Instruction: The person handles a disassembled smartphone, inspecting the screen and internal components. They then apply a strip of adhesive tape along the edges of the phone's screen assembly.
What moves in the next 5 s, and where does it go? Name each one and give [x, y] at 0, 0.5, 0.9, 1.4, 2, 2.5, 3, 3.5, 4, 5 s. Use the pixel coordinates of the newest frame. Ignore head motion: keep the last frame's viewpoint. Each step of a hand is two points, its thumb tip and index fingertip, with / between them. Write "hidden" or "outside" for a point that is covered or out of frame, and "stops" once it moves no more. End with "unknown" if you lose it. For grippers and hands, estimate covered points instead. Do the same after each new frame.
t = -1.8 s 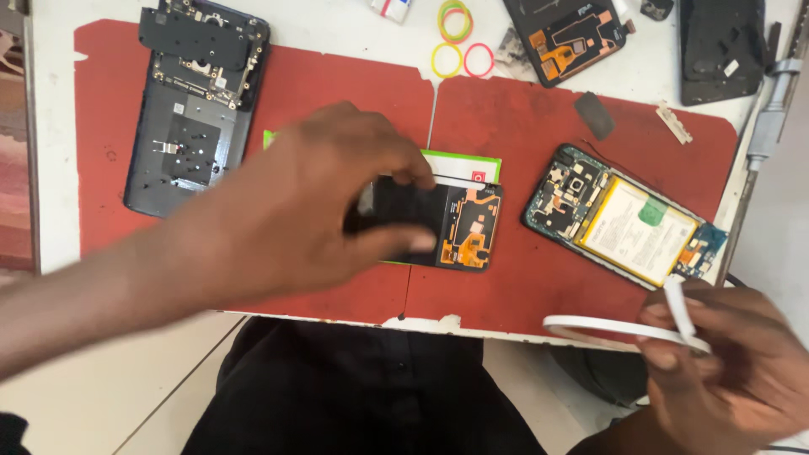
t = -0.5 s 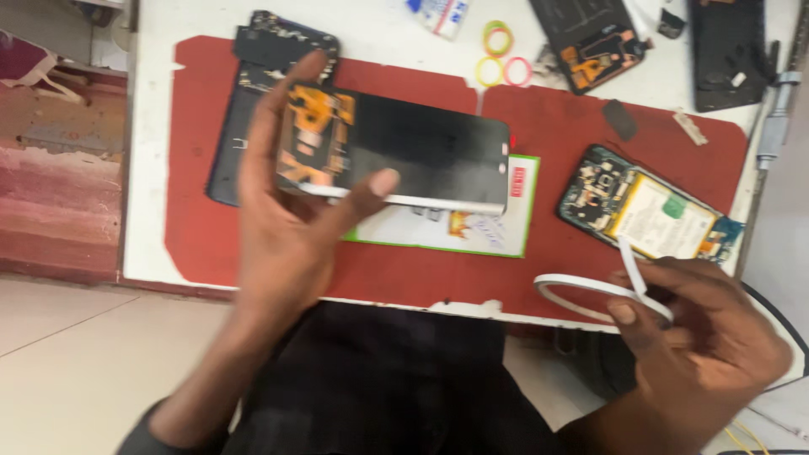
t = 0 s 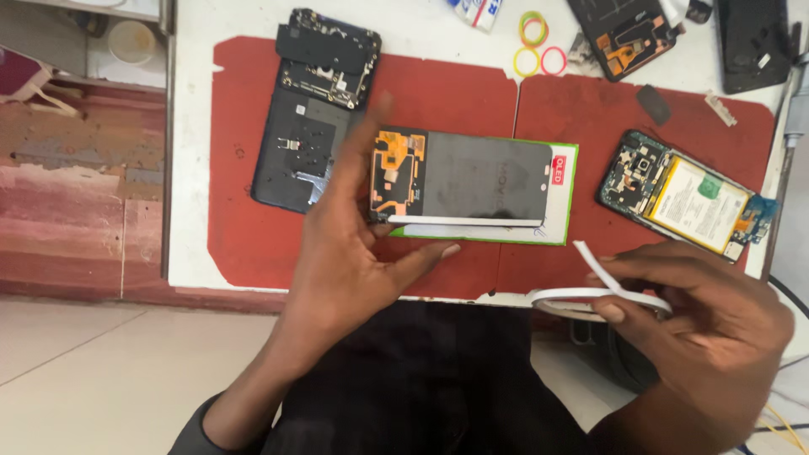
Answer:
phone screen assembly with orange flex cable: [461, 178] [477, 190] [478, 188] [480, 189] [460, 191] stops
roll of thin white adhesive tape: [599, 303] [590, 306] [576, 314] [565, 321] [547, 328] [523, 326] [509, 243] [512, 199] [506, 199] [505, 195]
left hand: [456, 241]/[383, 98] [443, 241]/[411, 136] [440, 245]/[428, 143] [438, 240]/[434, 144] [478, 298]/[486, 241] [470, 300]/[471, 286] [425, 223]/[425, 223] [375, 167]/[371, 156] [390, 184]/[386, 167] [391, 189]/[391, 164]
right hand: [602, 301]/[627, 258] [586, 309]/[602, 265] [572, 313]/[582, 277] [556, 323]/[558, 287] [535, 334]/[536, 293] [513, 335]/[511, 295] [500, 233]/[501, 201] [477, 164]/[477, 135] [471, 167]/[470, 141] [469, 169]/[467, 149]

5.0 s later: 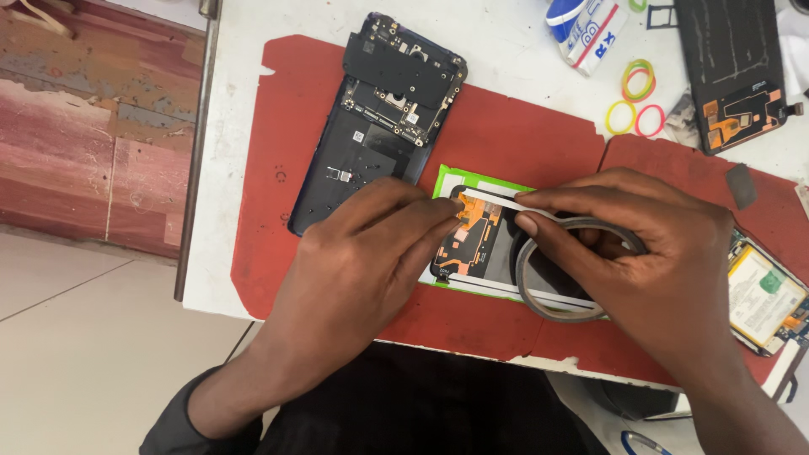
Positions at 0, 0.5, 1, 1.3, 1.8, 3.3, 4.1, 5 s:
roll of thin white adhesive tape: [575, 268] [574, 268] [576, 268] [587, 273] [589, 265] [583, 272] [581, 277] [601, 282]
left hand: [447, 237]/[452, 208] [441, 227]/[456, 199] [433, 237]/[465, 190] [428, 239]/[463, 190] [433, 232]/[453, 200] [432, 237]/[448, 203] [423, 251]/[476, 211] [384, 257]/[466, 211]
right hand: [531, 221]/[534, 198] [531, 223]/[534, 199] [531, 222]/[536, 194] [527, 251]/[521, 209] [533, 243]/[523, 214] [526, 251]/[519, 216] [530, 257]/[526, 220] [546, 270]/[543, 226]

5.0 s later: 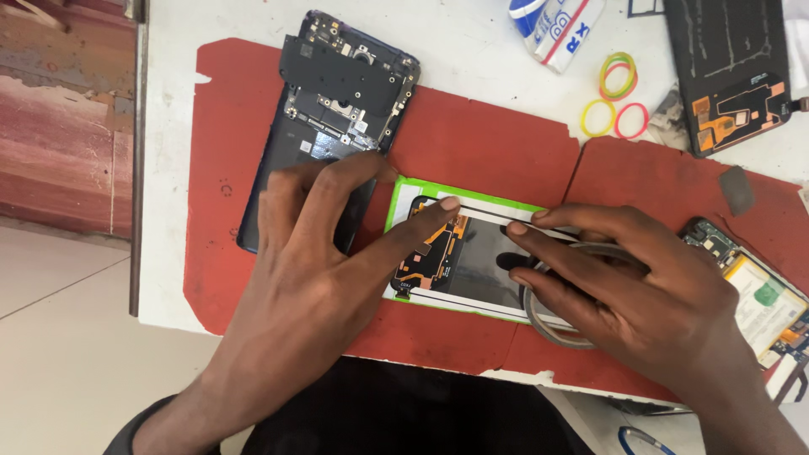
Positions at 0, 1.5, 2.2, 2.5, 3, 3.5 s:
roll of thin white adhesive tape: [582, 293] [627, 306] [672, 302] [658, 310] stops
left hand: [354, 264]/[435, 217] [483, 321]/[481, 227] [506, 321]/[514, 225] [508, 325]/[513, 228] [508, 327]/[512, 230] [524, 332]/[552, 243]
right hand: [525, 278]/[520, 231] [572, 296]/[560, 245] [602, 290]/[605, 244] [595, 295]/[601, 256] [596, 296]/[593, 258] [598, 302]/[600, 247]

